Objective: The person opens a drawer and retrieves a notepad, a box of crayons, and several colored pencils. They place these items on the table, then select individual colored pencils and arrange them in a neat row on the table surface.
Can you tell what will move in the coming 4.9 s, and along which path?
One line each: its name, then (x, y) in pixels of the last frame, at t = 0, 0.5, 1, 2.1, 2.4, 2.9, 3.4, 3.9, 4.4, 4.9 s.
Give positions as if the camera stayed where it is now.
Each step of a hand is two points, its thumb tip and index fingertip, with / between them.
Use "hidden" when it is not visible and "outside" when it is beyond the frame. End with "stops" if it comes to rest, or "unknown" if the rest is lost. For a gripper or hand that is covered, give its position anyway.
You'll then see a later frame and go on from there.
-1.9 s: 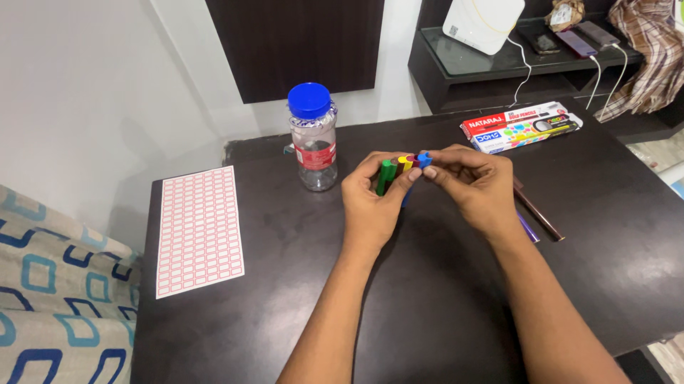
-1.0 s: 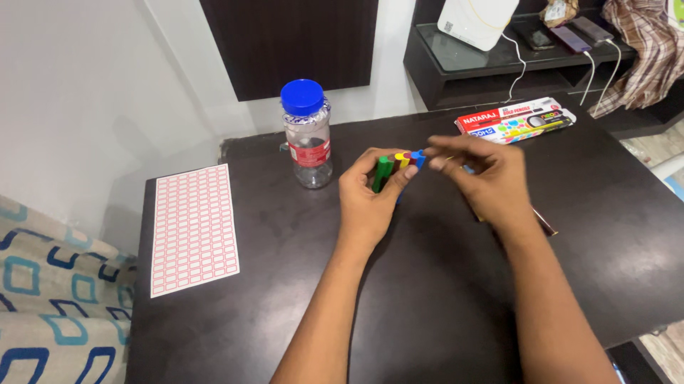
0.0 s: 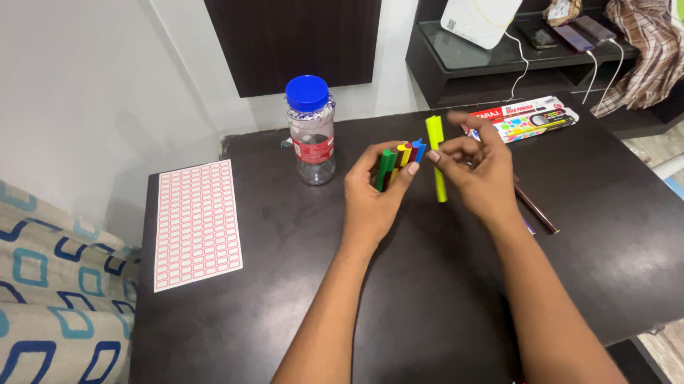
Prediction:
lime green marker: (438, 160) (427, 175) (424, 155) (411, 165) (410, 163) (421, 155) (421, 157) (422, 160) (416, 158) (417, 152)
pink marker: hidden hidden hidden (498, 221) (503, 227) (464, 204) (430, 151) (421, 171) (418, 166) (418, 160)
light blue marker: hidden hidden hidden (488, 182) (488, 182) (488, 182) (488, 182) (488, 182) (488, 182) (471, 179)
right hand: (433, 157)/(448, 123) (432, 155)/(427, 133) (432, 160)/(431, 139) (468, 169)/(482, 166) (463, 192)/(491, 182) (442, 171)/(448, 165) (437, 154)/(434, 137) (433, 160)/(431, 144) (473, 139)/(474, 127) (465, 180)/(477, 175)

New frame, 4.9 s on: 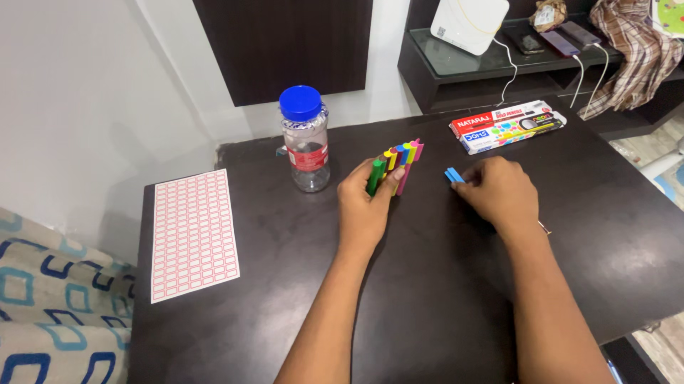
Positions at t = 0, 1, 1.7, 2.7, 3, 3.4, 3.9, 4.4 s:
lime green marker: (407, 160) (408, 166) (405, 168) (393, 169) (394, 170) (402, 167) stops
light blue marker: (462, 185) (419, 175) (413, 183) (409, 170) (411, 170) (414, 176) (414, 178) (418, 171)
purple marker: hidden hidden hidden (484, 178) (466, 201) (449, 177) (426, 165) (423, 166)
left hand: (401, 168)/(390, 166) (415, 175)/(409, 162) (412, 174)/(407, 167) (400, 174)/(391, 169) (403, 175)/(392, 165) (407, 172)/(398, 160) (409, 171)/(402, 159) (411, 177)/(405, 163)
right hand: (456, 186)/(468, 180) (431, 167)/(429, 155) (423, 174)/(424, 166) (476, 187)/(483, 166) (460, 184)/(475, 160) (436, 169)/(436, 149) (437, 166)/(433, 149) (430, 167)/(422, 147)

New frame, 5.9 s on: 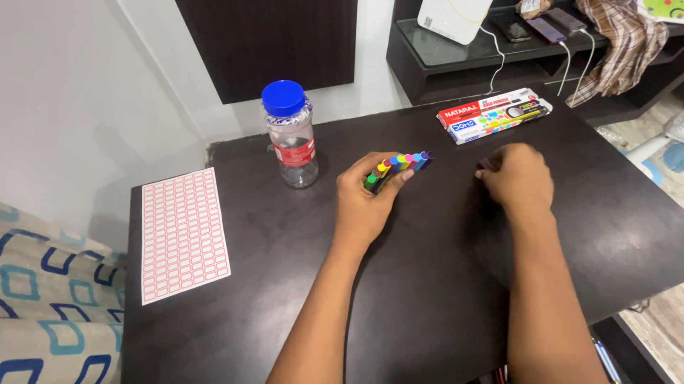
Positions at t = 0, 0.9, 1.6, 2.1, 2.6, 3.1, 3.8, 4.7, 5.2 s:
bunch of colored markers: (397, 167) (389, 166) (392, 167) (403, 156) (400, 156) (399, 155) (398, 184) (404, 177) (404, 177)
lime green marker: (402, 160) (395, 158) (394, 160) (402, 160) (400, 158) (399, 155) hidden (395, 180) (395, 180)
pink marker: (409, 160) (402, 156) (402, 159) (409, 158) (408, 157) (406, 154) hidden (402, 177) (402, 177)
light blue marker: (416, 161) (408, 160) (409, 160) (416, 157) (414, 155) (412, 153) (404, 197) (409, 174) (409, 174)
purple marker: (423, 161) (414, 160) (413, 162) (422, 156) (422, 152) (419, 149) hidden (416, 173) (416, 173)
brown marker: (484, 166) (426, 165) (423, 154) (430, 150) (430, 148) (427, 145) hidden (423, 172) (423, 172)
left hand: (410, 171)/(402, 160) (402, 166)/(395, 155) (402, 167)/(395, 156) (390, 164)/(387, 153) (388, 164)/(384, 150) (388, 167)/(382, 155) (399, 191)/(388, 154) (399, 190)/(386, 153) (427, 204)/(415, 165)
right hand: (479, 175)/(491, 166) (436, 158)/(435, 135) (428, 164)/(426, 145) (438, 137)/(438, 122) (420, 150)/(418, 131) (416, 155)/(413, 140) (401, 174)/(397, 140) outside outside/(563, 380)

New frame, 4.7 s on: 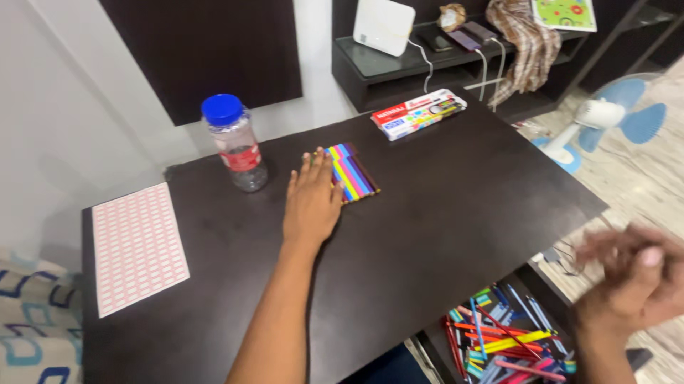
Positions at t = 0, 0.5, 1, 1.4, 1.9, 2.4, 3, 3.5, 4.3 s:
bunch of colored markers: (344, 173) (344, 173) (344, 173) (344, 173) (357, 176) (353, 175) (354, 177) (357, 174) (365, 171)
lime green marker: (340, 175) (340, 175) (340, 175) (340, 175) (351, 175) (352, 173) (355, 174) (358, 172) (363, 173)
pink marker: (345, 174) (345, 174) (345, 174) (345, 174) (357, 172) (357, 170) (360, 170) (363, 168) (370, 172)
light blue marker: (351, 172) (351, 172) (351, 172) (351, 172) (362, 168) (361, 167) (363, 167) (366, 165) (377, 169)
purple marker: (356, 171) (356, 171) (356, 171) (356, 171) (368, 166) (367, 165) (368, 163) (369, 160) (383, 168)
brown marker: (362, 169) (362, 169) (362, 169) (362, 169) (374, 163) (373, 162) (369, 156) (371, 155) (390, 166)
left hand: (339, 184)/(325, 153) (362, 192)/(349, 160) (361, 194)/(348, 164) (364, 194)/(353, 163) (362, 192)/(354, 163) (343, 187)/(324, 159) (344, 183)/(321, 155) (344, 176)/(316, 162) (357, 175)/(356, 158)
right hand: (645, 254)/(630, 241) (501, 378)/(502, 333) (518, 332)/(505, 317) (581, 317)/(568, 304) (568, 310)/(562, 297) (468, 206)/(468, 194) (355, 211)/(374, 159) (363, 213)/(379, 148) (380, 179)/(378, 172)

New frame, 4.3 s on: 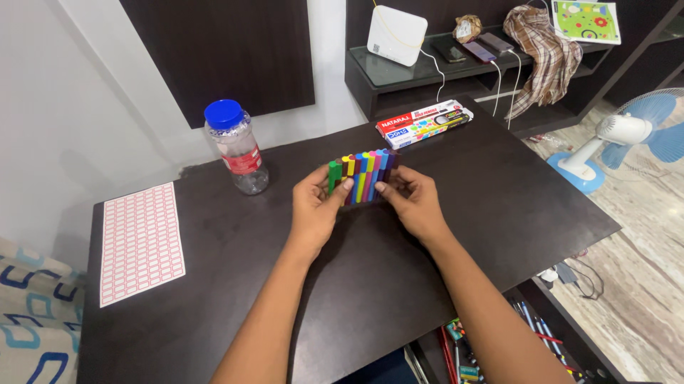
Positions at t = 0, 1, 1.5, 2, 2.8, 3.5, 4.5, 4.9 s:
bunch of colored markers: (361, 177) (406, 148) (482, 154) (471, 150) (464, 147) stops
lime green marker: (362, 179) (409, 149) (485, 154) (473, 150) (465, 148) stops
pink marker: (369, 178) (417, 152) (492, 155) (479, 154) (469, 151) stops
light blue marker: (375, 176) (424, 153) (497, 156) (483, 156) (473, 154) stops
purple marker: (382, 175) (432, 153) (505, 155) (490, 156) (477, 157) stops
brown marker: (388, 173) (438, 153) (512, 154) (497, 155) (481, 161) stops
left hand: (351, 180)/(352, 164) (351, 188)/(339, 157) (348, 185)/(336, 156) (348, 187)/(337, 157) (363, 197)/(360, 171) (363, 203)/(364, 178) stops
right hand: (377, 186)/(376, 178) (418, 167)/(422, 166) (486, 156)/(486, 161) (485, 158)/(482, 163) (542, 297)/(535, 307) (453, 368)/(468, 359) (497, 354)/(502, 335) (504, 351)/(503, 342)

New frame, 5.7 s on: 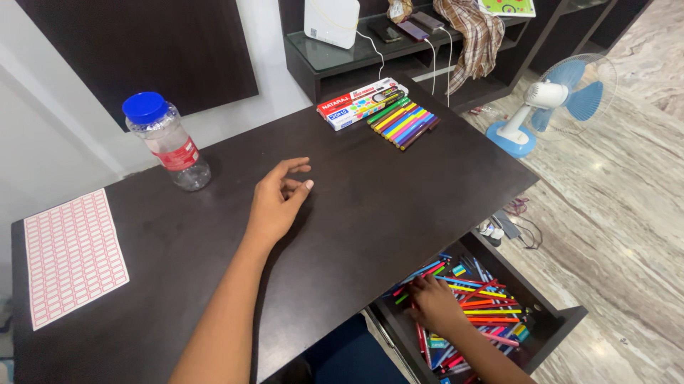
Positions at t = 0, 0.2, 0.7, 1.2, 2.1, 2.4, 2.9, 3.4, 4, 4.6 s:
red and black pencil: hidden hidden (454, 298) (480, 206) (444, 163) (444, 158) (445, 159) (460, 148) (476, 142) (476, 141)
right hand: (408, 313)/(408, 289) (417, 310)/(419, 288) (443, 291)/(442, 270) (478, 213)/(477, 199) (410, 156)/(428, 141) (409, 156)/(428, 145) (431, 155)/(428, 147) (454, 141)/(455, 137) (468, 138)/(472, 135) (467, 138)/(474, 134)

